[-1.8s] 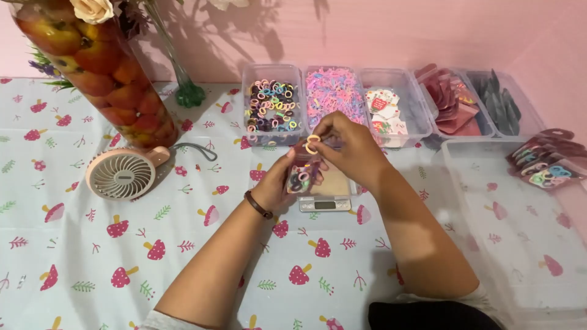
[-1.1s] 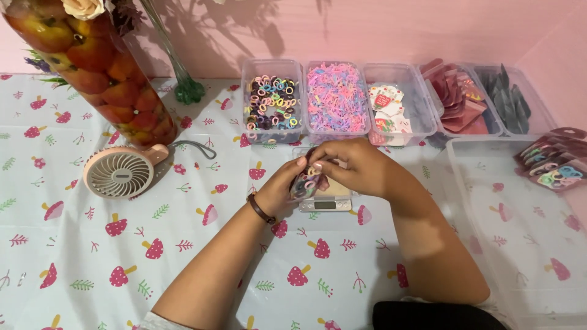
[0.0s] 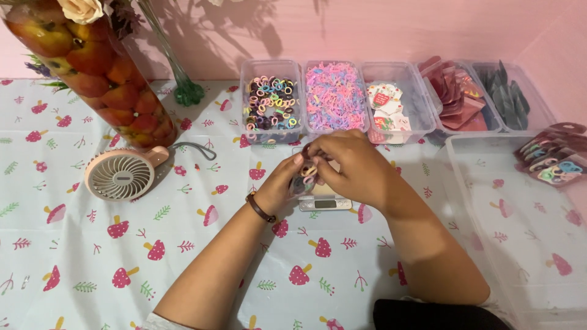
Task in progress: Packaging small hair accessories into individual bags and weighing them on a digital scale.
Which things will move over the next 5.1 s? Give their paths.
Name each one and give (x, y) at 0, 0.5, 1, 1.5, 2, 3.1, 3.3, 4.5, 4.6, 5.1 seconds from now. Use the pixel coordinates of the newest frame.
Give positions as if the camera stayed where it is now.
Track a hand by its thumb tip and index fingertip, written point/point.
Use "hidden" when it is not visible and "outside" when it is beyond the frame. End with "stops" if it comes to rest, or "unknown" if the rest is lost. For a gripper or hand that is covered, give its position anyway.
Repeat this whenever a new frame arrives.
pink pouch of hair ties: (304, 176) (303, 178) (285, 156) (259, 149) (262, 149) (264, 151) (265, 151) (312, 174) (313, 171) (307, 172)
peach hair ties: (309, 171) (296, 165) (285, 160) (260, 153) (263, 153) (265, 155) (266, 156) hidden hidden hidden
left hand: (301, 159)/(321, 156) (305, 160)/(321, 160) (274, 143)/(302, 136) (244, 134)/(269, 128) (247, 134)/(269, 127) (247, 138)/(276, 131) (248, 139)/(276, 131) (309, 166)/(325, 165) (308, 164)/(324, 161) (304, 160)/(323, 162)
right hand: (314, 161)/(309, 157) (313, 168)/(304, 167) (326, 135)/(321, 132) (273, 111)/(286, 126) (266, 126)/(279, 130) (284, 114)/(278, 107) (282, 105)/(274, 95) (331, 169)/(328, 175) (333, 168)/(331, 176) (323, 158)/(311, 164)

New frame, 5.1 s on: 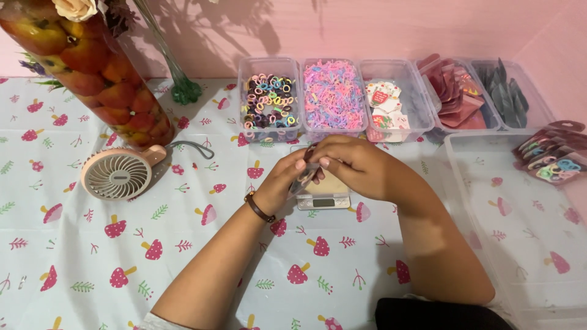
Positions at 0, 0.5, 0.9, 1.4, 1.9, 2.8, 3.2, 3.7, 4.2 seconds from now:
pink pouch of hair ties: (305, 172) (306, 173) (309, 177) (305, 173) (316, 173) (308, 177) (307, 173) (313, 164) (311, 158)
left hand: (302, 161)/(322, 163) (302, 162)/(324, 162) (312, 167)/(328, 163) (298, 163)/(326, 159) (317, 176)/(337, 166) (305, 169)/(327, 173) (297, 158)/(327, 165) (309, 153)/(307, 153) (323, 162)/(314, 146)
right hand: (321, 159)/(309, 165) (322, 160)/(310, 162) (317, 168)/(319, 183) (325, 161)/(316, 157) (324, 183)/(332, 189) (327, 177)/(315, 172) (324, 168)/(317, 158) (320, 155)/(316, 136) (320, 151)/(318, 147)

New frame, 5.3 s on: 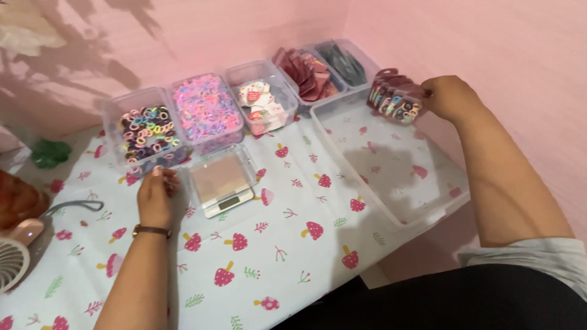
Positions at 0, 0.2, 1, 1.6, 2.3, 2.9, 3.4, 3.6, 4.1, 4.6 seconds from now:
pink holographic zip pouch: hidden hidden hidden hidden (318, 82) (317, 92) (315, 50) (274, 56) (193, 181) (196, 192)
left hand: (155, 170)/(173, 174) (154, 172)/(173, 175) (153, 172)/(172, 176) (153, 172)/(171, 175) (157, 174)/(173, 176) (158, 173)/(176, 175) (147, 170)/(163, 169) (140, 165)/(157, 163) (165, 162)/(211, 155) (180, 186)/(213, 169)
right hand: (425, 103)/(423, 98) (426, 105)/(421, 99) (414, 93)/(416, 90) (420, 87)/(415, 75) (318, 90)/(322, 71) (326, 94)/(324, 81) (338, 42)/(331, 37) (286, 43)/(287, 35) (197, 164)/(193, 156) (201, 170)/(194, 168)

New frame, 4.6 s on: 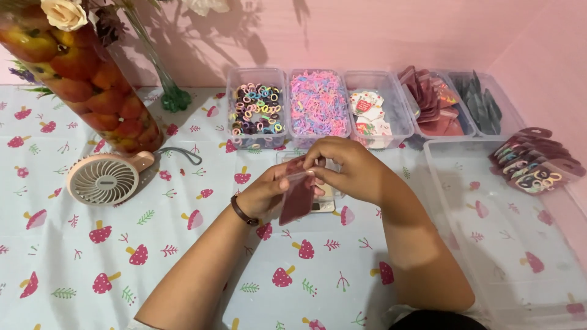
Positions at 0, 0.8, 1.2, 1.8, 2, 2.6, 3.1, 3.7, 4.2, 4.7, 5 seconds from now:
pink holographic zip pouch: (297, 192) (297, 198) (299, 199) (288, 182) (285, 182) (283, 180) (283, 179) (288, 181) stops
white thank-you card: hidden hidden hidden hidden hidden hidden (373, 97) (303, 139) (293, 171) (292, 185) (286, 187)
left hand: (289, 181)/(318, 173) (301, 182)/(310, 186) (303, 182)/(312, 188) (282, 164)/(311, 166) (273, 159)/(307, 164) (266, 160)/(306, 166) (267, 156)/(306, 161) (279, 157)/(309, 161) (286, 161)/(311, 167) (292, 169)/(317, 171) (288, 172)/(311, 165)
right hand: (311, 172)/(306, 169) (304, 181)/(306, 190) (306, 192)/(312, 200) (373, 93)/(362, 89) (365, 108)/(359, 101) (360, 110)/(359, 105) (372, 103)/(368, 100) (314, 135)/(315, 125) (304, 163)/(297, 159) (310, 171)/(303, 175) (313, 170)/(291, 165)

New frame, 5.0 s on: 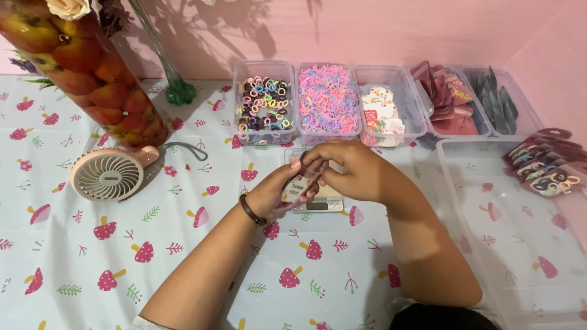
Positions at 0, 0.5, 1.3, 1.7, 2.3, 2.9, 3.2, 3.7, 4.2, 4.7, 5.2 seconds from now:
pink holographic zip pouch: (300, 184) (282, 163) (264, 158) (264, 158) (263, 159) (262, 157) (272, 164) (278, 172) stops
white thank-you card: (296, 189) (280, 173) (265, 167) (265, 166) (264, 166) (263, 164) (270, 170) (275, 180) stops
bunch of pink and purple hair ties: hidden hidden hidden (261, 117) (269, 116) (277, 119) (274, 136) (289, 158) (284, 156) (281, 166) (277, 175)
left hand: (296, 171)/(320, 165) (270, 142)/(299, 138) (249, 139)/(277, 137) (248, 138)/(276, 137) (247, 138)/(278, 136) (245, 136)/(279, 133) (265, 144)/(287, 141) (282, 156)/(290, 156) (278, 154)/(291, 153) stops
right hand: (325, 171)/(303, 166) (324, 152)/(309, 138) (250, 127)/(255, 96) (266, 122)/(259, 117) (276, 116)/(262, 111) (274, 115)/(272, 102) (274, 134)/(276, 124) (294, 154)/(281, 151) (292, 163)/(279, 146) (282, 159)/(279, 158) (280, 152)/(274, 155)

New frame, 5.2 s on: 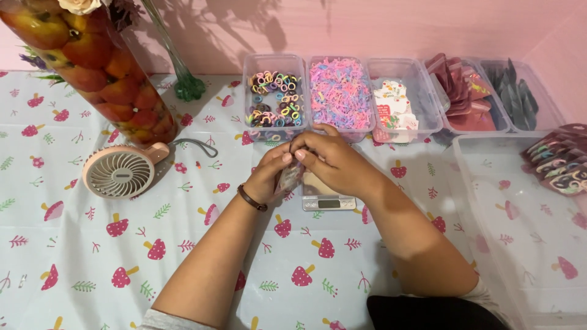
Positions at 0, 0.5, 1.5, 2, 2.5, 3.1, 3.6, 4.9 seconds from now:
pink holographic zip pouch: (290, 172) (288, 169) (286, 163) (265, 149) stops
white thank-you card: (289, 179) (288, 175) (285, 172) (269, 161) stops
bunch of pink and purple hair ties: (292, 174) (289, 172) (286, 170) (268, 158) stops
left hand: (290, 156)/(304, 151) (282, 154)/(306, 142) (273, 147)/(303, 144) (242, 134)/(278, 126) (246, 136)/(280, 128) stops
right hand: (296, 152)/(291, 155) (298, 152)/(286, 146) (312, 141)/(296, 145) (303, 100)/(296, 109) (256, 107)/(282, 122) (282, 108)/(274, 101) (290, 112)/(277, 105) (286, 113)/(277, 110)

